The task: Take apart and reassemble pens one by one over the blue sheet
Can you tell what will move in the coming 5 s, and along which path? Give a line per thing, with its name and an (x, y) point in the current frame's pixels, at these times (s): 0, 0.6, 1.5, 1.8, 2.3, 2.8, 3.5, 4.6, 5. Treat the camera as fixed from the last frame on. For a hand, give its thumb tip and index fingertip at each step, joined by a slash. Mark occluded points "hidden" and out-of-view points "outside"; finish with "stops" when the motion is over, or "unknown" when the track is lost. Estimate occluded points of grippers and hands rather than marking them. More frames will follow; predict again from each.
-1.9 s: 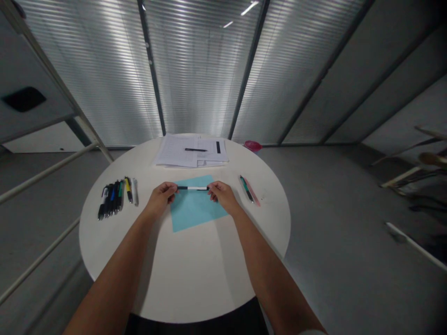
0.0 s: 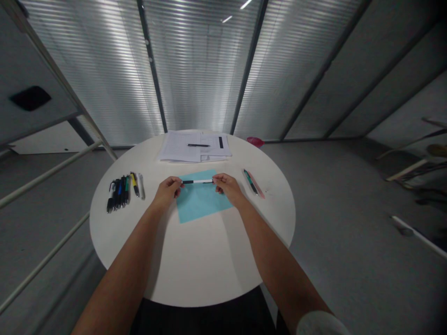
white pen barrel with black grip: (199, 181) (199, 181) (203, 179) (206, 176) (213, 173) (218, 176) (222, 176) (225, 180) (223, 173)
right hand: (214, 180)/(213, 179) (212, 184)/(210, 179) (218, 176)/(215, 176) (222, 173)/(218, 174) (226, 170)/(226, 170) (227, 169)/(226, 170) (228, 170)/(228, 170) (231, 172)/(230, 163) (237, 168)/(239, 167)

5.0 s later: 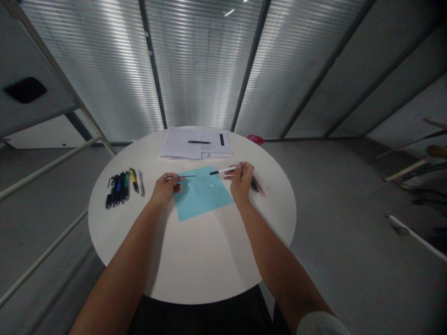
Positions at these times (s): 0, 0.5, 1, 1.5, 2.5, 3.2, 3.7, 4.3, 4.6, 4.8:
white pen barrel with black grip: (224, 170) (213, 176) stops
thin ink refill: (185, 176) (187, 176) (191, 180) (195, 177) (199, 180) stops
left hand: (180, 176)/(177, 177) (181, 177)/(178, 177) (185, 178)/(183, 178) (185, 178)/(183, 178) (194, 184)/(195, 182) (195, 184)/(196, 184) (191, 188)/(191, 184) (177, 174)/(181, 173) (165, 173)/(170, 171) (165, 174)/(169, 171)
right hand: (239, 166)/(240, 165) (222, 180)/(218, 178) (214, 181)/(211, 177) (214, 178)/(213, 179) (208, 184)/(206, 181) (206, 185)/(205, 186) (209, 186)/(208, 186) (224, 172)/(221, 173) stops

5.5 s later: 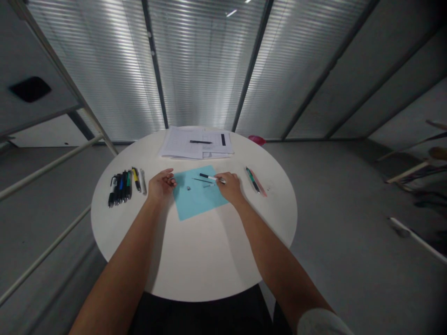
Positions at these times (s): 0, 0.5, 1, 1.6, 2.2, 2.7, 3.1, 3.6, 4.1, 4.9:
white pen barrel with black grip: (212, 178) (213, 177) (218, 170) (221, 168) (223, 168) (219, 171) (219, 176) (216, 183) (216, 180) (214, 184)
right hand: (219, 180)/(215, 177) (219, 181)/(215, 177) (224, 175)/(220, 168) (226, 174)/(221, 164) (226, 174)/(222, 164) (224, 174)/(219, 169) (215, 178)/(216, 176) (214, 184)/(214, 182) (216, 182)/(216, 181) (212, 185)/(213, 185)

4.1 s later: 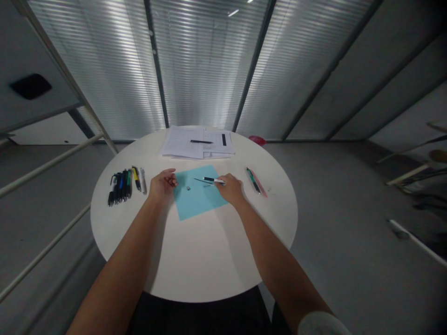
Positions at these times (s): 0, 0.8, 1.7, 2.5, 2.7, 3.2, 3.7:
left hand: (172, 175)/(174, 170) (172, 175)/(174, 171) (202, 188)/(204, 188) (197, 182)/(194, 181) (196, 180)/(196, 180) stops
right hand: (216, 182)/(216, 182) (212, 185)/(213, 185) (205, 184)/(206, 185) (209, 180)/(206, 181) (209, 181)/(206, 182) stops

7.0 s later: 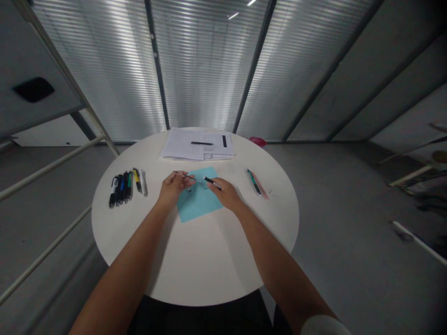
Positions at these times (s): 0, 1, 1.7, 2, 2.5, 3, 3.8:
white pen barrel with black grip: (214, 183) (213, 187) (223, 176) (227, 178) (221, 181) (216, 181) (215, 186)
thin ink refill: (184, 175) (192, 178) (220, 164) (228, 161) (216, 164) (206, 174) (203, 181)
left hand: (184, 172)/(187, 175) (188, 174)/(190, 176) (190, 180)/(192, 177) (188, 181)/(191, 177) stops
right hand: (208, 185)/(207, 183) (207, 185)/(211, 194) (225, 170)/(218, 182) (231, 166)/(221, 176) (223, 171)/(215, 177) (212, 181)/(212, 182) (210, 189)/(211, 188)

